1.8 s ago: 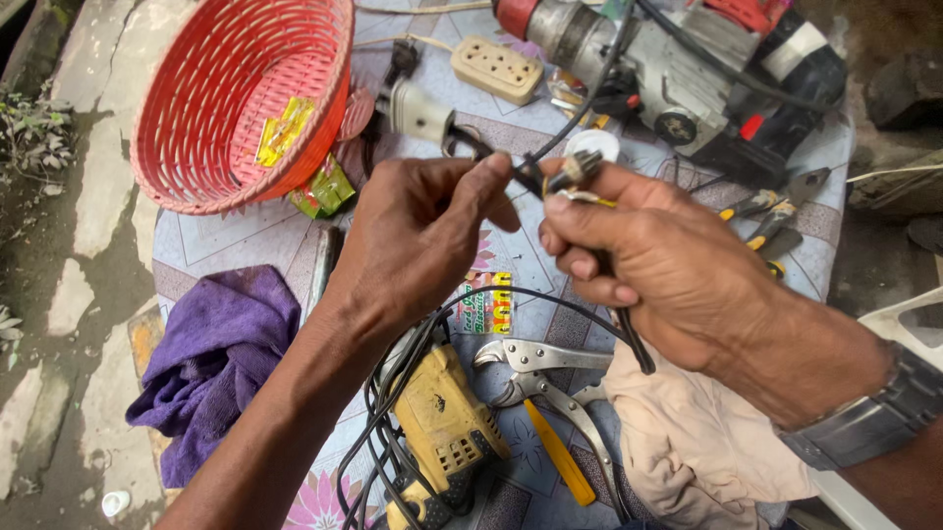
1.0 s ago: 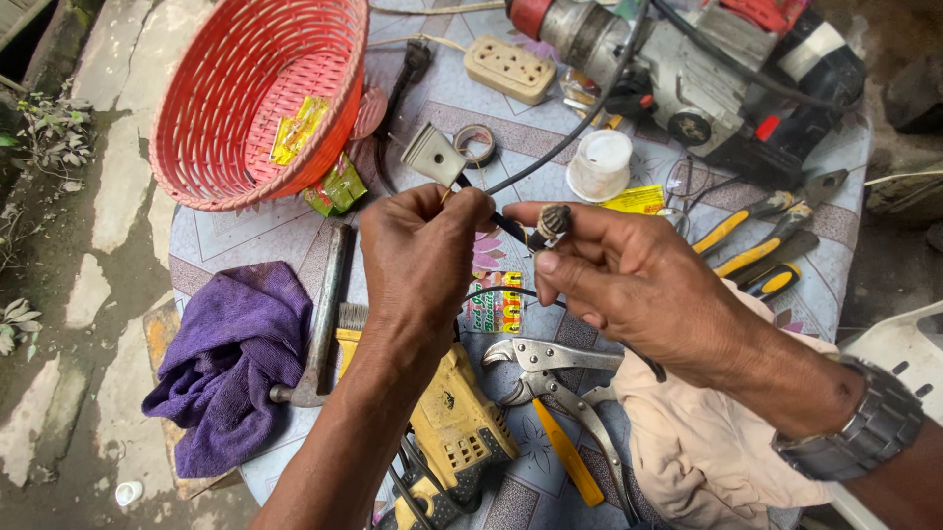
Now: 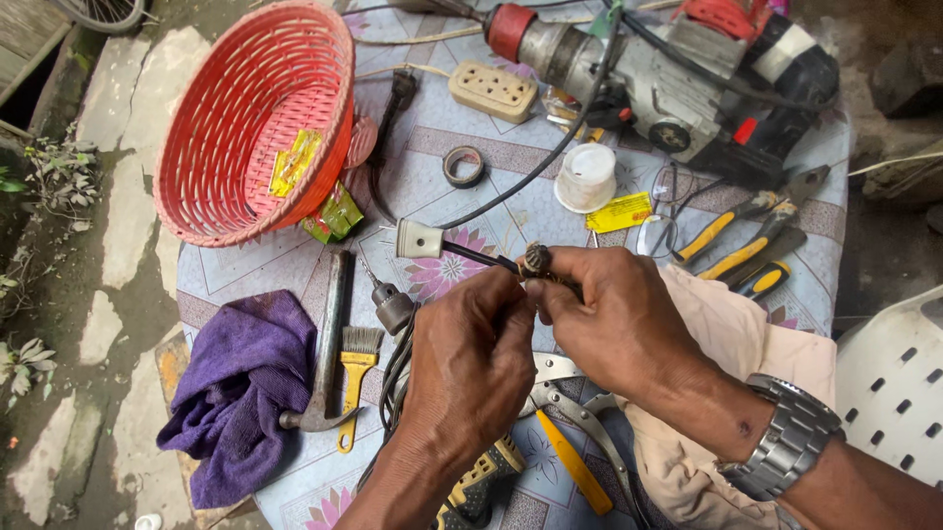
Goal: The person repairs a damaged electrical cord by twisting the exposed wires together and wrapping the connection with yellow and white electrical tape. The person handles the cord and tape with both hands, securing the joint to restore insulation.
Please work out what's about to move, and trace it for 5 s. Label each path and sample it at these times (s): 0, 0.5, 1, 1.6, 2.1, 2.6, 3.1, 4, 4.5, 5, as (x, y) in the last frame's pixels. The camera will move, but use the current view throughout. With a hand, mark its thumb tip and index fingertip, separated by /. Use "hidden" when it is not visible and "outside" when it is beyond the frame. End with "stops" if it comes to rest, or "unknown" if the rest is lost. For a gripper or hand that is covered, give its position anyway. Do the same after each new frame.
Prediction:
black power cord with white plug: (420, 240) (409, 361) (433, 170) (463, 181) (414, 215) (416, 202) (425, 202) (470, 316) (392, 374) (364, 320)
metal drill chuck key: (535, 261) (505, 334) (590, 199) (580, 211) (531, 254) (523, 255) (529, 248) (507, 311) (506, 342) (526, 311)
thin yellow tape strip: (523, 271) (538, 239) (552, 207) (551, 220) (508, 268) (497, 290) (517, 322) (492, 310) (490, 336) (498, 317)
left hand: (523, 300)/(510, 319) (474, 188)/(466, 237) (455, 270)/(459, 287) (407, 360)/(387, 390) (485, 255)/(503, 251) (484, 249)/(492, 265) (487, 245)/(501, 254) (460, 226)/(468, 254) (531, 240)/(525, 257) (506, 285)/(520, 292)
right hand: (540, 293)/(532, 284) (507, 349)/(491, 334) (583, 230)/(563, 227) (574, 236)/(552, 210) (526, 287)/(517, 302) (523, 285)/(518, 308) (522, 275)/(514, 296) (527, 337)/(509, 327) (532, 354)/(517, 343) (527, 339)/(494, 317)

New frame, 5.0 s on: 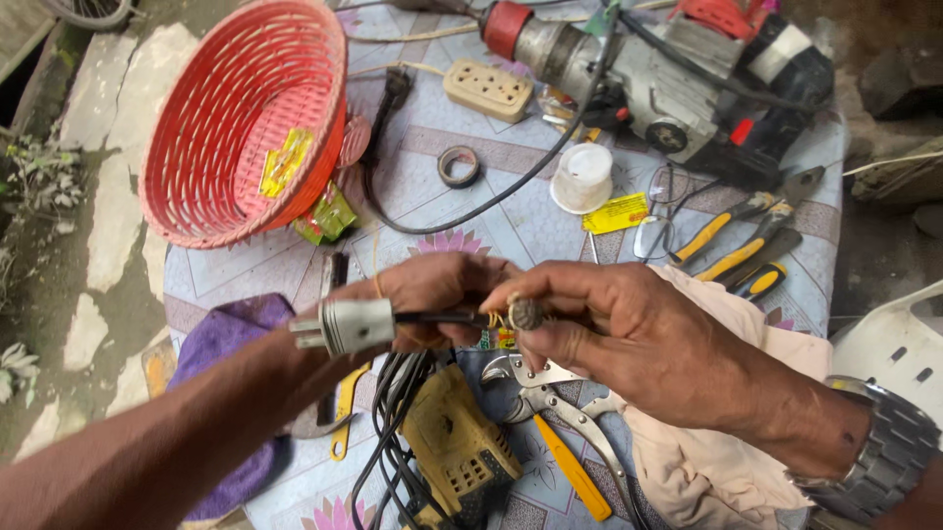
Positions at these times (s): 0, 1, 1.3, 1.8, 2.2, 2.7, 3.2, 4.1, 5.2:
black power cord with white plug: (357, 324) (338, 371) (413, 184) (434, 318) (387, 278) (391, 490) (390, 322) (379, 410) (333, 405)
metal drill chuck key: (525, 314) (513, 336) (576, 230) (497, 308) (542, 298) (499, 315) (534, 303) (498, 392) (492, 375)
thin yellow tape strip: (495, 319) (482, 343) (543, 239) (484, 311) (514, 299) (510, 300) (507, 302) (483, 382) (467, 368)
left hand: (503, 287)/(517, 293) (439, 192)/(446, 199) (471, 256)/(471, 275) (437, 225)/(444, 262) (488, 260)/(488, 271) (472, 282)/(484, 315) (481, 258)/(484, 270) (470, 268)/(475, 293) (461, 272)/(463, 295)
right hand: (526, 343)/(492, 319) (498, 363)/(513, 365) (563, 260)/(552, 253) (512, 327)/(506, 314) (535, 329)/(538, 329) (529, 337)/(500, 321) (536, 327)/(507, 302) (525, 398)/(490, 373) (502, 382)/(492, 358)

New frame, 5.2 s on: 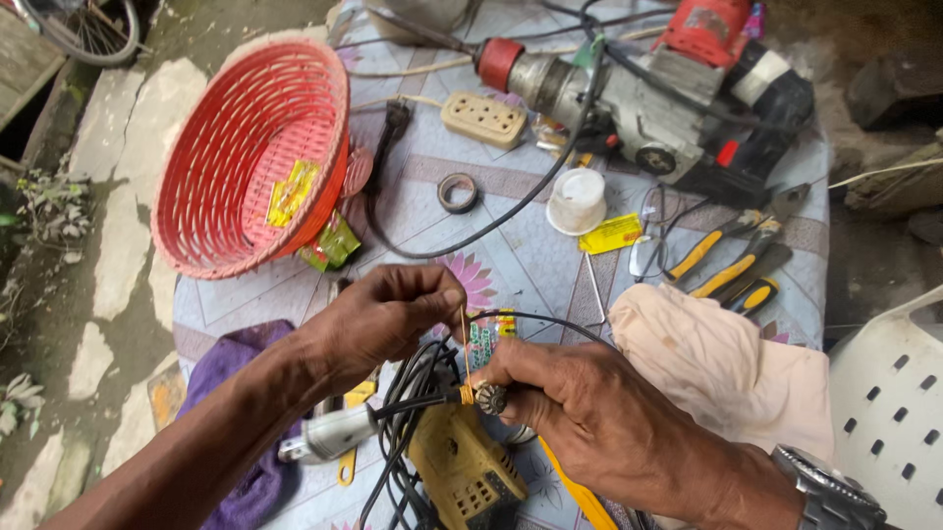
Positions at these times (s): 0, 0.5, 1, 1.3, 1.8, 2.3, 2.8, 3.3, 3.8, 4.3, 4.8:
black power cord with white plug: (339, 431) (412, 325) (349, 412) (393, 299) (397, 268) (409, 289) (397, 283) (411, 225) (345, 366) (404, 296) (380, 338)
metal drill chuck key: (491, 397) (525, 320) (498, 387) (522, 305) (512, 273) (505, 291) (511, 284) (521, 254) (485, 349) hidden hidden
thin yellow tape strip: (467, 392) (508, 320) (479, 383) (503, 308) (498, 301) (493, 295) (499, 281) (506, 267) (467, 354) hidden hidden
left hand: (459, 298)/(462, 320) (498, 400)/(502, 423) (461, 307)/(460, 325) (508, 376)/(508, 396) (478, 342)/(485, 359) (455, 311)/(456, 325) (484, 282)/(503, 308) (498, 323)/(519, 343) (521, 229)/(509, 246) (523, 305)/(533, 331) (500, 248)/(491, 256)
right hand: (500, 404)/(490, 382) (545, 341)/(530, 322) (506, 399)/(500, 378) (526, 325)/(531, 320) (510, 296)/(517, 295) (514, 305)/(511, 299) (517, 307)/(509, 319) (537, 289)/(517, 276) (512, 368)/(509, 359) (535, 309)/(542, 307) (511, 356)/(491, 351)

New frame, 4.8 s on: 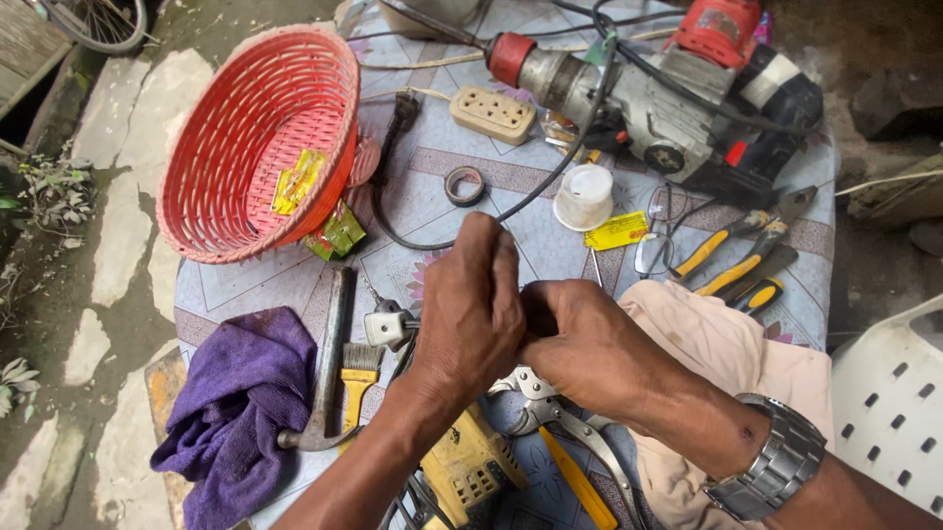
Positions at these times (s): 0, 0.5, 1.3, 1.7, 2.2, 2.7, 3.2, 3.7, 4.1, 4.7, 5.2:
black power cord with white plug: (386, 327) (394, 330) (434, 180) (440, 250) (462, 160) (410, 157) (485, 118) (660, 163) (665, 190) (680, 209) (663, 236)
metal drill chuck key: hidden hidden (567, 249) (537, 272) (557, 226) (523, 238) (526, 272) (560, 267) (536, 273) (542, 285) (549, 313)
thin yellow tape strip: hidden hidden (543, 269) (541, 257) (538, 243) (506, 247) (505, 250) (501, 249) (498, 247) (547, 238) (503, 295)
left hand: (510, 240)/(500, 247) (482, 226)/(487, 252) (535, 270)/(536, 273) (550, 291)/(563, 306) (530, 271)/(549, 293) (478, 254)/(500, 283) (464, 256)/(470, 288) (528, 281)/(519, 294) (513, 281)/(525, 313) (445, 279)/(472, 305) (449, 270)/(469, 298)
right hand: (517, 349)/(497, 344) (536, 337)/(544, 344) (579, 305)/(565, 336) (569, 309)/(571, 319) (573, 282)/(556, 284) (537, 285)/(510, 282) (517, 314)/(501, 290) (518, 224)/(515, 236) (517, 227)/(507, 233) (518, 249)/(515, 250) (528, 280)/(530, 287)

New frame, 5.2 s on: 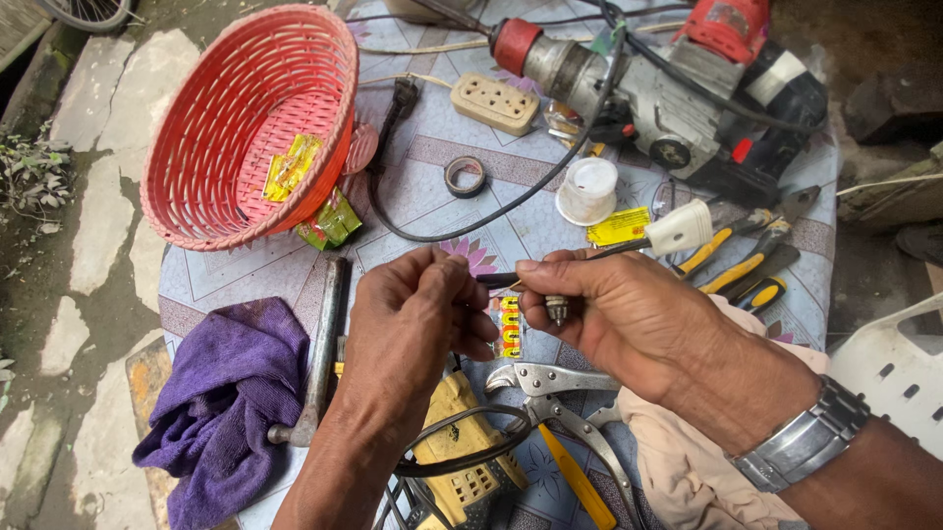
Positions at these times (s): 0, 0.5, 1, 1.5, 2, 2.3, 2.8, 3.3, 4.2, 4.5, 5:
black power cord with white plug: (679, 228) (644, 209) (584, 210) (554, 218) (640, 204) (644, 202) (638, 219) (598, 255) (565, 212) (568, 190) (538, 191)
metal drill chuck key: (557, 306) (549, 337) hidden hidden hidden (524, 297) (501, 322) hidden hidden hidden hidden
thin yellow tape strip: (510, 287) (540, 292) (500, 279) (492, 267) (482, 254) (496, 264) (517, 280) (496, 314) (517, 301) (518, 269) (509, 282)
left hand: (455, 260)/(475, 289) (444, 255)/(461, 289) (441, 222)/(460, 241) (485, 200)/(496, 226) (481, 264)/(500, 294) (485, 280)/(503, 314) (408, 257)/(434, 285) (410, 329)/(410, 339) (471, 277)/(480, 292) (468, 244)/(469, 261) (469, 289)/(466, 306)
right hand: (537, 272)/(538, 279) (507, 312)/(519, 302) (496, 302)/(500, 284) (492, 286)/(505, 282) (514, 249)/(502, 259) (507, 262)/(501, 273) (481, 292)/(506, 280) (465, 328)/(486, 313) (490, 320)/(506, 309) (499, 290)/(517, 272) (493, 312)/(507, 290)

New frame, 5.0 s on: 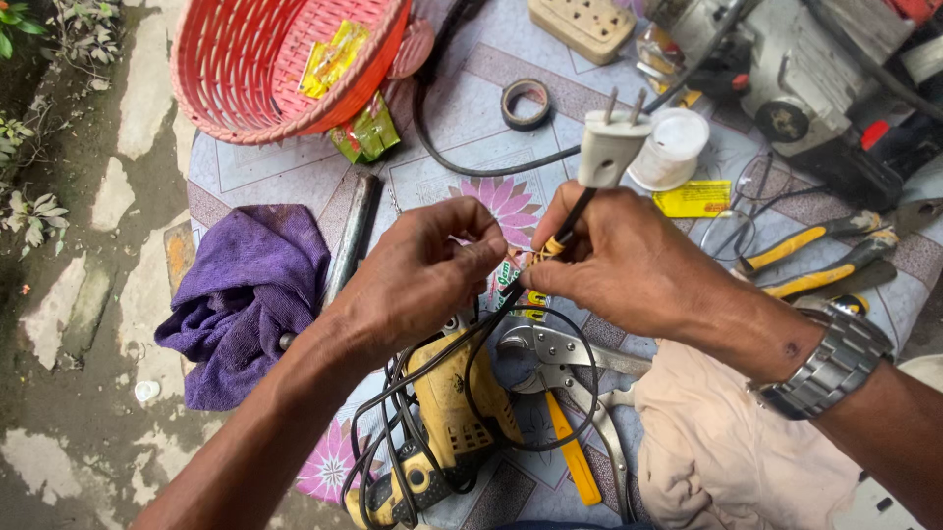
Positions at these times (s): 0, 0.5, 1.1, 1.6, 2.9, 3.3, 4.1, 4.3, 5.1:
black power cord with white plug: (610, 147) (534, 178) (569, 58) (593, 82) (613, 37) (592, 17) outside outside (516, 67)
metal drill chuck key: hidden hidden (563, 211) (526, 205) (575, 173) (549, 140) (551, 128) (546, 135) (529, 193)
thin yellow tape strip: (550, 247) (542, 269) (559, 192) (557, 201) (563, 200) (565, 168) (574, 162) (576, 163) (551, 180)
left hand: (503, 246)/(496, 263) (521, 247)/(525, 268) (549, 226)/(532, 207) (545, 204)/(520, 222) (540, 251)/(551, 264) (542, 230)/(560, 251) (567, 232)/(566, 245) (571, 227)/(564, 228) (566, 201)/(586, 223)
right hand: (524, 278)/(545, 255) (524, 297)/(543, 292) (581, 158)/(551, 174) (565, 176)/(545, 192) (596, 148)/(567, 144) (581, 198)/(535, 207) (585, 186)/(538, 200) (578, 189)/(543, 204) (569, 235)/(536, 269)

